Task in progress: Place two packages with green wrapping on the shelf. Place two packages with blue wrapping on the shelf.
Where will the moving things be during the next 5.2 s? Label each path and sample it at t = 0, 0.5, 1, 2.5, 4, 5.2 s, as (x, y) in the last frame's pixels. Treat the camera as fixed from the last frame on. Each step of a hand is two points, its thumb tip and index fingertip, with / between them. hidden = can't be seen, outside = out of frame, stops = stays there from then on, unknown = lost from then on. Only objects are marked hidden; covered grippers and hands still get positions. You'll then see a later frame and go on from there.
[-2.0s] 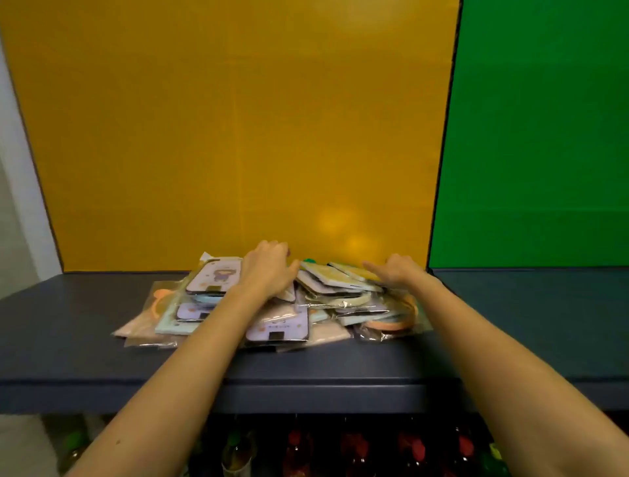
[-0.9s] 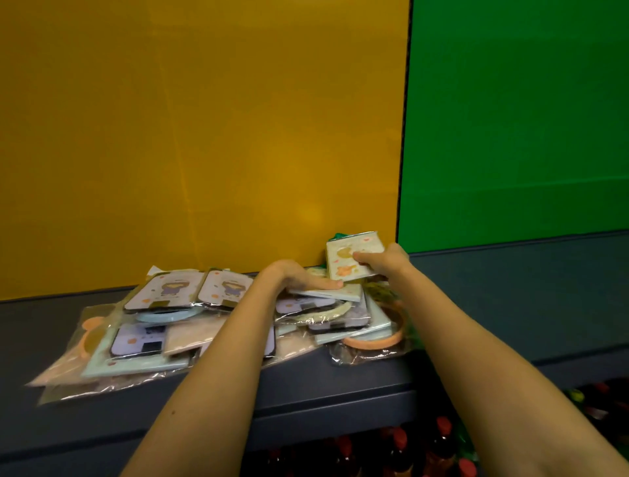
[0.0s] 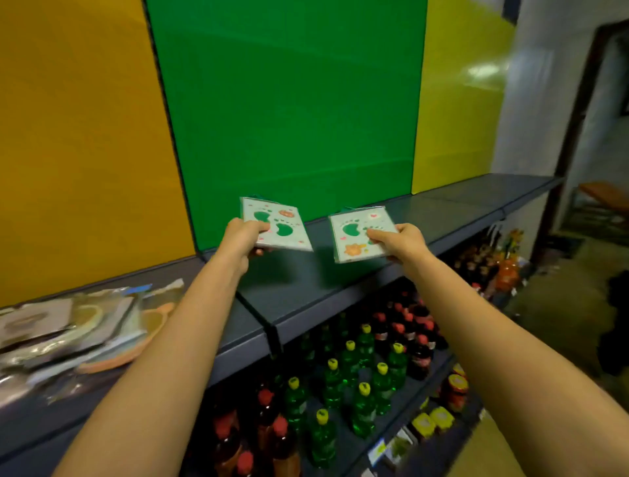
pale green footprint package with orange flower: (363, 234) (498, 227) (492, 204) (433, 207) stops
pale green footprint package with red oval: (276, 224) (412, 226) (432, 212) hidden hidden hidden
lavender cartoon mirror in blue-topped wrapper: (34, 321) (34, 321) (34, 321) (34, 321) (34, 321) (69, 274)
left hand: (271, 228)/(266, 227) (398, 230)/(391, 230) (428, 217)/(418, 219) (364, 228)/(348, 230) outside outside
right hand: (364, 229)/(380, 235) (493, 226)/(505, 231) (489, 202)/(502, 204) (383, 218)/(366, 212) outside/(52, 305) (124, 252)/(140, 254)

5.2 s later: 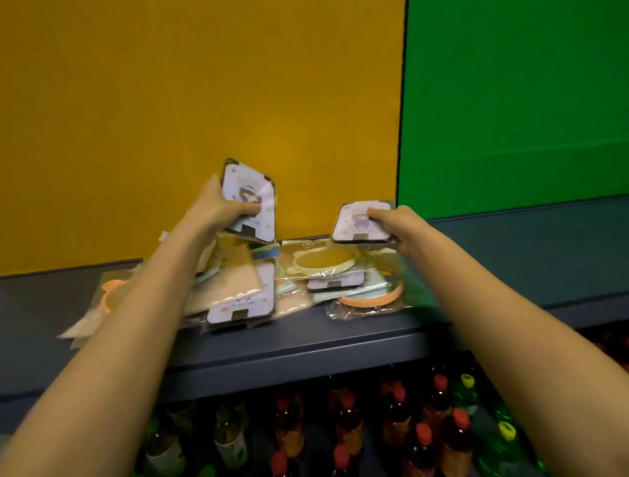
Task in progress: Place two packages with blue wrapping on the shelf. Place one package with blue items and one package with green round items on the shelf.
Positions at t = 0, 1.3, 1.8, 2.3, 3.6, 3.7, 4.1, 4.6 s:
lavender cartoon mirror in blue-topped wrapper: (248, 202) outside outside outside hidden hidden hidden hidden
lavender cartoon mirror in blue-topped wrapper: (363, 222) outside outside outside hidden hidden hidden hidden
left hand: (261, 207)/(247, 188) outside outside outside/(618, 201) (499, 362)/(445, 367) (453, 369)/(399, 372) (294, 318)/(260, 319) (175, 246)/(148, 246)
right hand: (364, 213)/(369, 218) outside outside outside (516, 301)/(496, 301) (484, 304)/(508, 308) (361, 250)/(368, 256) (308, 259)/(326, 248)

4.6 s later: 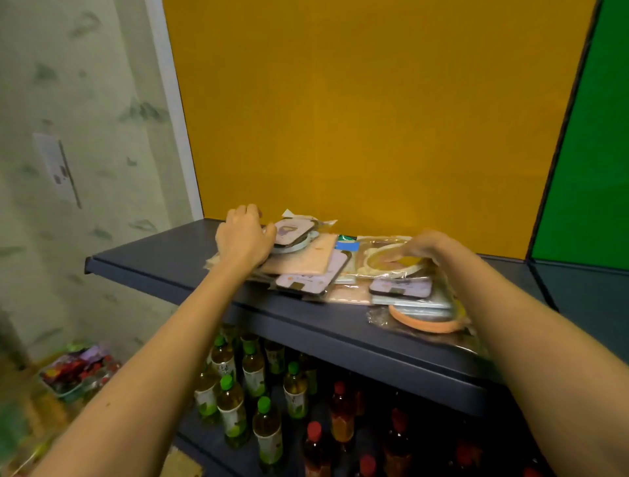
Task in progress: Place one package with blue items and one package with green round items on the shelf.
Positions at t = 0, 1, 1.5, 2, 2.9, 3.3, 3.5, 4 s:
lavender cartoon mirror in blue-topped wrapper: (290, 232) (285, 223) (307, 199) outside outside outside outside hidden
cream round bear-ear mirror in clear bag: (393, 259) (397, 238) (504, 259) outside outside stops
left hand: (269, 219)/(257, 215) (293, 231)/(278, 221) (312, 197)/(291, 194) (622, 280)/outside outside outside outside outside
right hand: (380, 262)/(411, 259) (393, 228)/(415, 227) (510, 244)/(533, 247) outside outside unknown

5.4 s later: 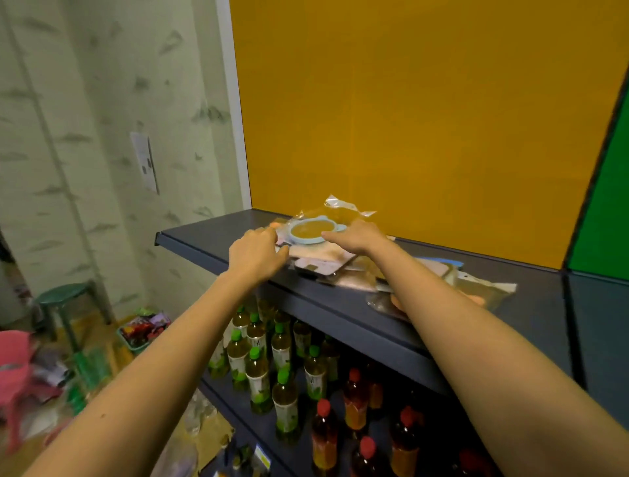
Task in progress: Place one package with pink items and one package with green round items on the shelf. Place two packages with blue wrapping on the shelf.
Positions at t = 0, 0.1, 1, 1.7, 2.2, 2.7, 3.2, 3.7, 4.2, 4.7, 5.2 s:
blue round bear-ear mirror in clear bag: (313, 229) (313, 230) (362, 200) (370, 226) (374, 233) outside hidden hidden hidden hidden hidden
pink quilted package: (322, 252) (322, 252) (322, 252) (335, 247) (345, 216) (590, 299) outside outside outside stops
left hand: (287, 241)/(274, 238) (284, 230)/(272, 228) (320, 223)/(306, 231) (347, 249)/(333, 221) (348, 205)/(353, 201) (582, 268)/(579, 260) outside outside outside (557, 297)/(525, 285) (355, 241)/(345, 239)
right hand: (317, 232)/(344, 235) (309, 225)/(342, 233) (364, 200)/(378, 198) (391, 223)/(419, 227) (439, 249)/(439, 254) outside unknown

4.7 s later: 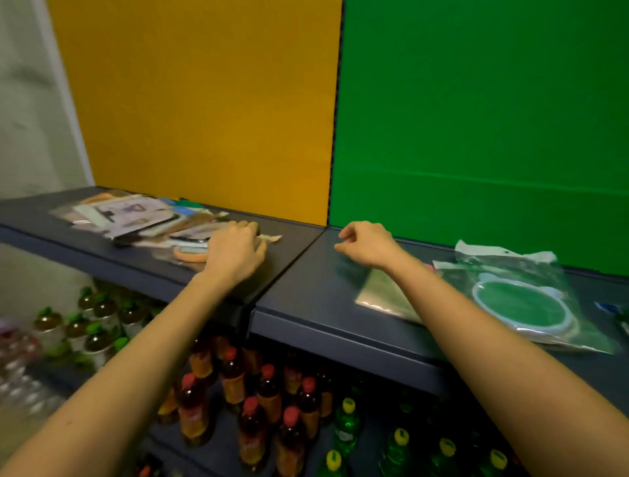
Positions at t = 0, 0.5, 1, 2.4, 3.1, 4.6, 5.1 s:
lavender cartoon mirror in blue-topped wrapper: (138, 218) (138, 218) (138, 218) (330, 232) (626, 306) hidden hidden
lavender cartoon mirror in blue-topped wrapper: (199, 232) (199, 232) (218, 228) (430, 257) outside outside outside
left hand: (264, 235)/(256, 230) (141, 205)/(139, 204) (131, 203)/(116, 217) (333, 230)/(332, 230) (596, 298)/(607, 298) (371, 263)/(354, 250) (144, 262)/(135, 259)
right hand: (333, 246)/(336, 240) (200, 217)/(232, 237) (195, 230)/(238, 232) (431, 263)/(436, 260) outside (450, 271)/(446, 250) (235, 253)/(245, 250)

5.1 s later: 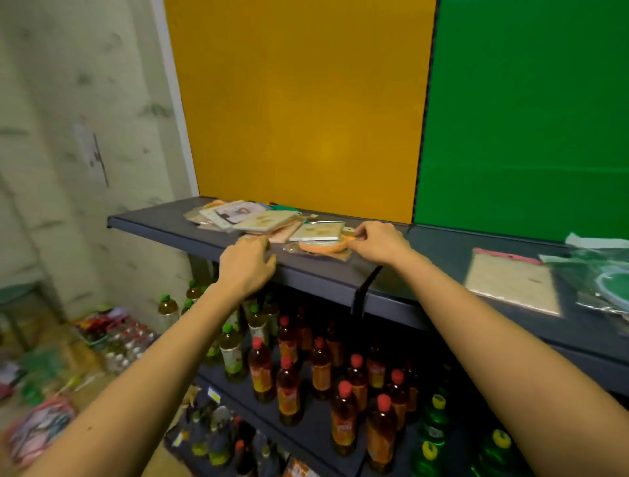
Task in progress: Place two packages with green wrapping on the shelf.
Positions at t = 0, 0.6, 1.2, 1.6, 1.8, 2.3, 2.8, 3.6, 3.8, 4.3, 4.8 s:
pale green footprint package with orange label: (267, 220) (267, 220) (269, 222) (262, 204) (279, 187) (395, 219) outside outside outside outside outside
pale green Happy Day footprint package: (317, 231) (314, 231) (335, 210) (338, 203) (350, 209) (475, 246) outside hidden hidden outside outside
left hand: (274, 250)/(265, 249) (240, 223)/(236, 220) (279, 220)/(262, 218) (266, 203)/(258, 198) (279, 183)/(277, 183) (387, 212)/(394, 215) (604, 263)/(607, 266) outside outside outside outside
right hand: (346, 243)/(351, 242) (292, 227)/(329, 227) (331, 206)/(343, 204) (331, 201)/(346, 203) (349, 208)/(353, 211) (475, 244)/(486, 253) outside unknown

